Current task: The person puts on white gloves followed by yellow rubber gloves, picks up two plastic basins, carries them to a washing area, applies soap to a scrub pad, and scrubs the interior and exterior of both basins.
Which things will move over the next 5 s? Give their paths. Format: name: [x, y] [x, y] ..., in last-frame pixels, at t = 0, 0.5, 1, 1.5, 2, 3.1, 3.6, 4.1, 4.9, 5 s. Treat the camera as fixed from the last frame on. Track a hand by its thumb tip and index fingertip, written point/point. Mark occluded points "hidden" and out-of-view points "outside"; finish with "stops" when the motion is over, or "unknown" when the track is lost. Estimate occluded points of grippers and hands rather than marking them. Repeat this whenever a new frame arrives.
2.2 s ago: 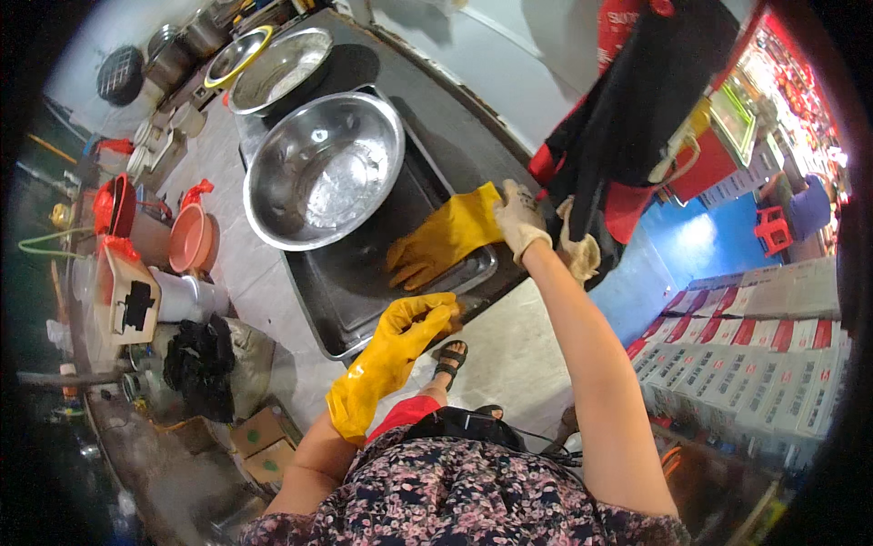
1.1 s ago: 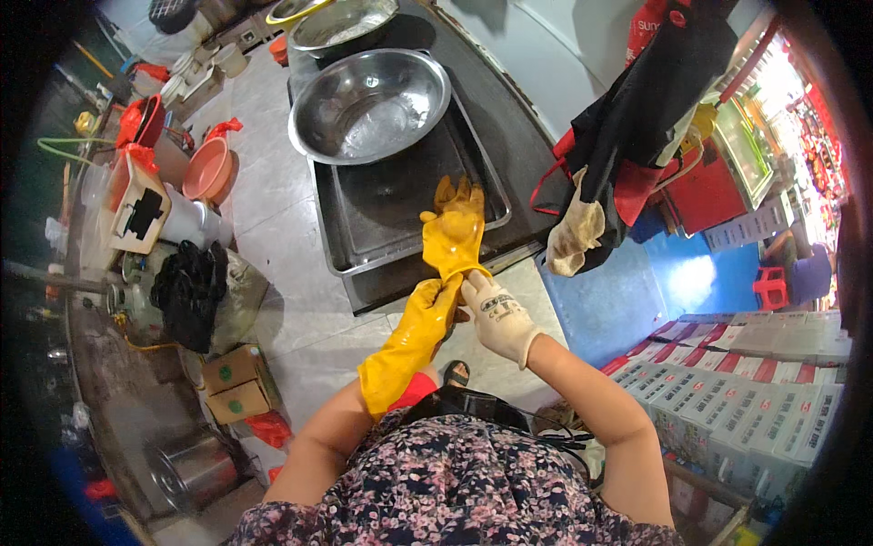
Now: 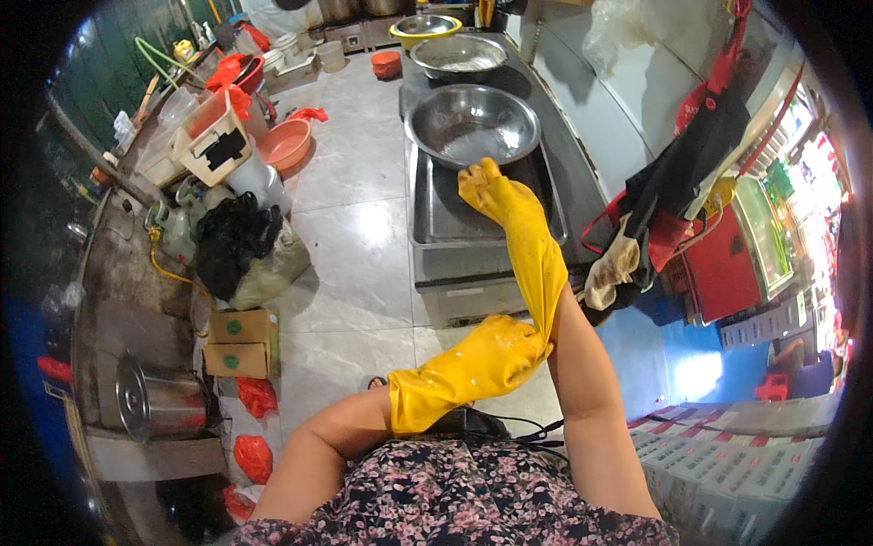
left hand: [539, 363]/[542, 349] [300, 224]/[313, 230] [260, 269]/[248, 240] [269, 265]/[268, 251] [285, 285]/[287, 274] [288, 269]/[291, 255] [294, 137]/[304, 143] [316, 125]/[314, 130] [325, 97]/[313, 102] [335, 99]/[329, 104]
right hand: [490, 174]/[474, 166] [305, 210]/[306, 185] [300, 152]/[277, 145] [238, 165]/[246, 151] [259, 171]/[280, 165] [273, 160]/[310, 157] [326, 65]/[295, 81] [343, 49]/[313, 65] [327, 53]/[346, 61] [337, 55]/[347, 56]

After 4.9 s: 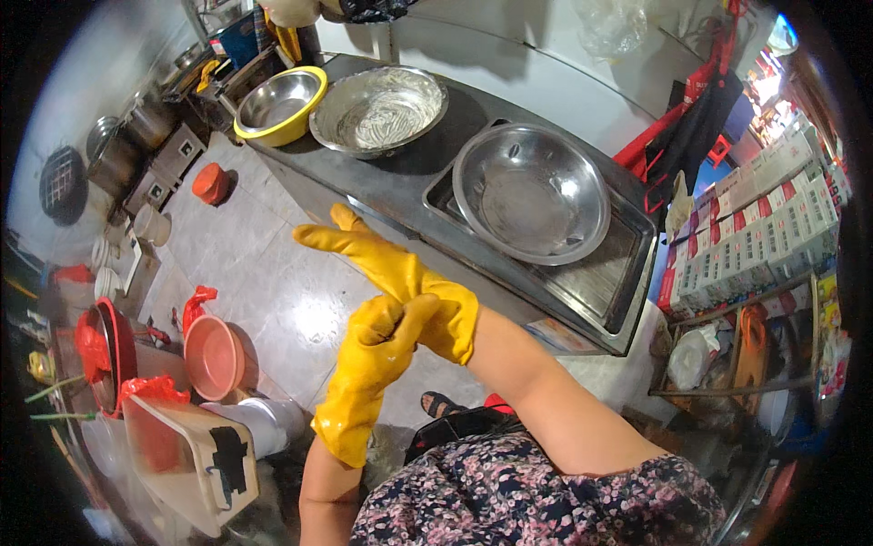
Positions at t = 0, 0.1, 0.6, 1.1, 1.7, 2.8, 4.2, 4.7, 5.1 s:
large stainless steel bowl: [531, 192] [531, 192] [531, 192] [519, 187] [679, 262] [736, 339] [743, 371] [757, 361] [757, 372]
left hand: [429, 310]/[414, 333] [442, 297]/[434, 311] [319, 300]/[323, 306] [402, 297]/[399, 300] [616, 287]/[607, 272] [716, 327]/[718, 330] [742, 347]/[741, 347] [744, 338]/[741, 338] [746, 337]/[741, 328]
right hand: [322, 236]/[332, 220] [349, 224]/[339, 211] [618, 225]/[610, 228] [570, 230]/[570, 229] [708, 309]/[704, 303] [732, 422]/[739, 442] [762, 412]/[757, 412] [763, 388]/[756, 397] [754, 423]/[746, 432]

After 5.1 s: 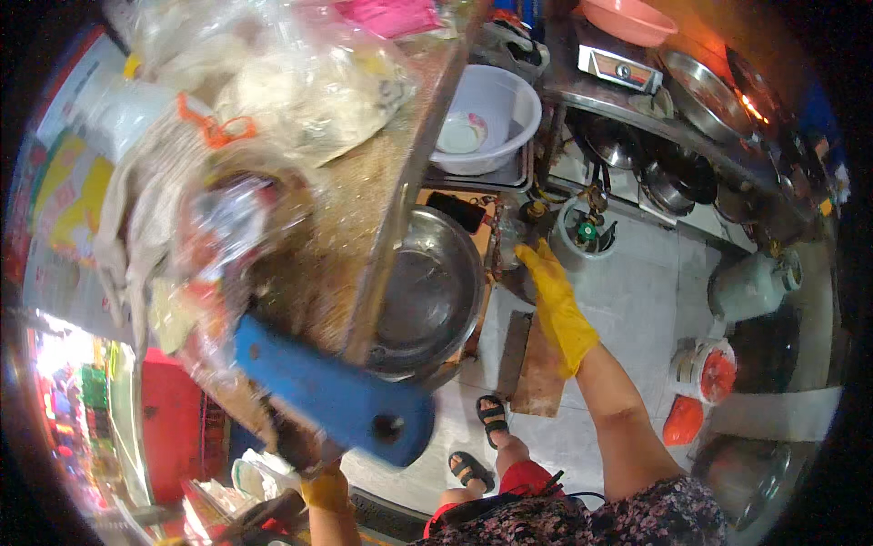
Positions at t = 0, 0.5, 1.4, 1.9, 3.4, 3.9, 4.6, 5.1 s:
pink plastic basin: [628, 19] [628, 19] [628, 19] [628, 19] [650, 236] [619, 475] [685, 476] [678, 540]
lavender plastic basin: [477, 120] [477, 120] [477, 120] [477, 120] [477, 120] [469, 108] [473, 122] [585, 243]
small white floral bowl: [461, 132] [461, 132] [461, 132] [461, 132] [461, 132] [461, 132] [474, 135] [581, 262]
left hand: [332, 414]/[323, 404] [390, 540]/[391, 537] outside [588, 346]/[575, 341] [671, 311]/[652, 305] [666, 465]/[651, 461] [720, 439]/[715, 442] [710, 503]/[701, 508]
right hand: [516, 253]/[530, 244] [562, 448]/[556, 428] [627, 444]/[633, 427] [707, 386]/[708, 385] [664, 163]/[648, 160] [545, 105]/[533, 105] [540, 107]/[533, 117] [677, 220]/[643, 205]

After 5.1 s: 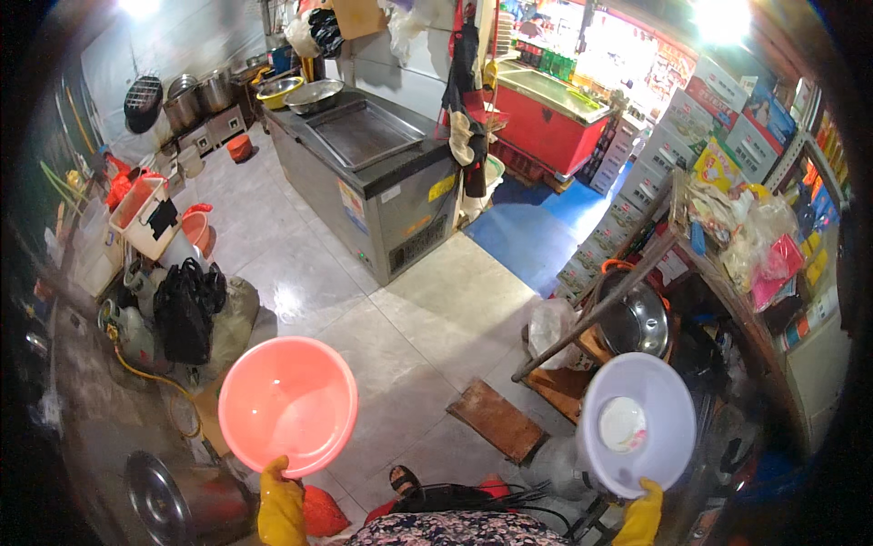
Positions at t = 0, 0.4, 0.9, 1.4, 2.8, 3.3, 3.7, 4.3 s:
pink plastic basin: [288, 405] [243, 355] [203, 291] [204, 201] [166, 151] [126, 184] stops
lavender plastic basin: [638, 423] [521, 302] [352, 158] [297, 121] [242, 107] [205, 112] [172, 131] [157, 143]
small white floral bowl: [623, 423] [493, 297] [328, 155] [279, 125] [235, 111] [202, 111] [173, 121] [161, 147]
left hand: [280, 461]/[279, 451] [236, 405]/[241, 400] [200, 318]/[203, 318] [195, 218]/[194, 222] [165, 148]/[163, 154] [130, 176]/[133, 178] [154, 127]/[152, 133] [150, 137]/[151, 142]
right hand: [647, 477]/[653, 464] [548, 346]/[554, 333] [366, 154]/[370, 163] [294, 110]/[297, 115] [237, 93]/[240, 97] [204, 96]/[207, 98] [179, 107]/[180, 109] [160, 136]/[160, 133]

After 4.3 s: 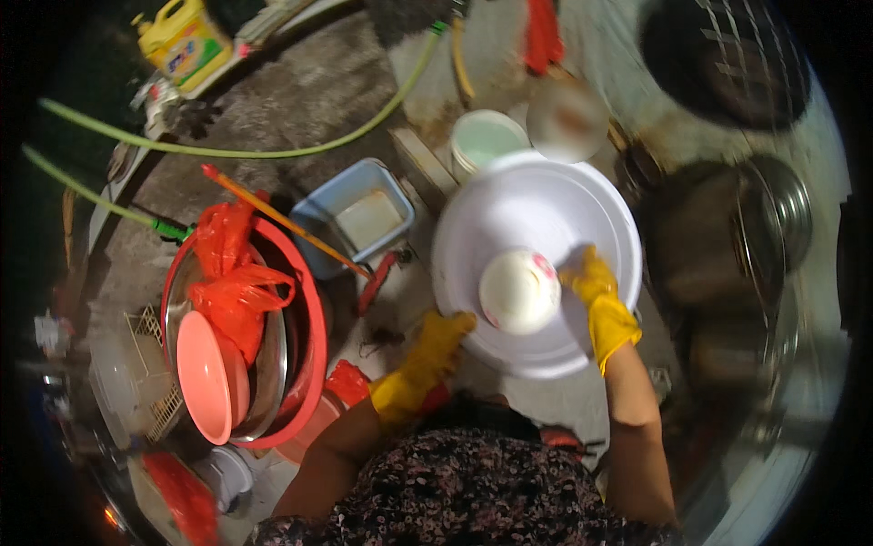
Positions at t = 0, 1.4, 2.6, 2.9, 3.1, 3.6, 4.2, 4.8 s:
lavender plastic basin: [536, 263] [390, 184] [467, 176] [474, 132] [484, 122] [487, 107] [478, 110] [493, 111]
small white floral bowl: [520, 291] [349, 169] [265, 356] stops
left hand: [471, 321]/[471, 310] [399, 244]/[400, 246] [434, 229]/[434, 227] [458, 176]/[455, 170] [459, 150]/[457, 152] [461, 138]/[455, 138] [447, 138]/[447, 144] [465, 147]/[459, 142]
right hand: [564, 273]/[594, 245] [375, 146]/[380, 150] [376, 183]/[363, 173] [545, 142]/[544, 148] [542, 115]/[541, 121] [479, 4]/[485, 6] [510, 41]/[515, 30] [564, 247]/[592, 240]

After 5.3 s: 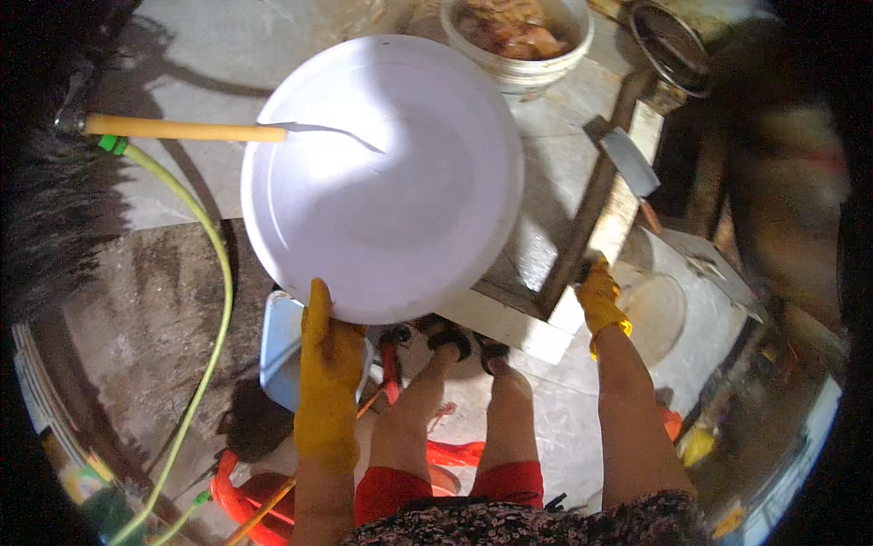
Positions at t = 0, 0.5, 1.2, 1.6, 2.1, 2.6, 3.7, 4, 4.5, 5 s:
lavender plastic basin: [382, 179] [314, 204] stops
steel wool scrub pad: [587, 269] [569, 265] [123, 532] hidden hidden hidden hidden hidden [294, 348] [500, 191]
left hand: [318, 285]/[334, 265] [339, 399]/[328, 371] unknown
right hand: [587, 281]/[600, 273] [577, 261]/[567, 249] unknown

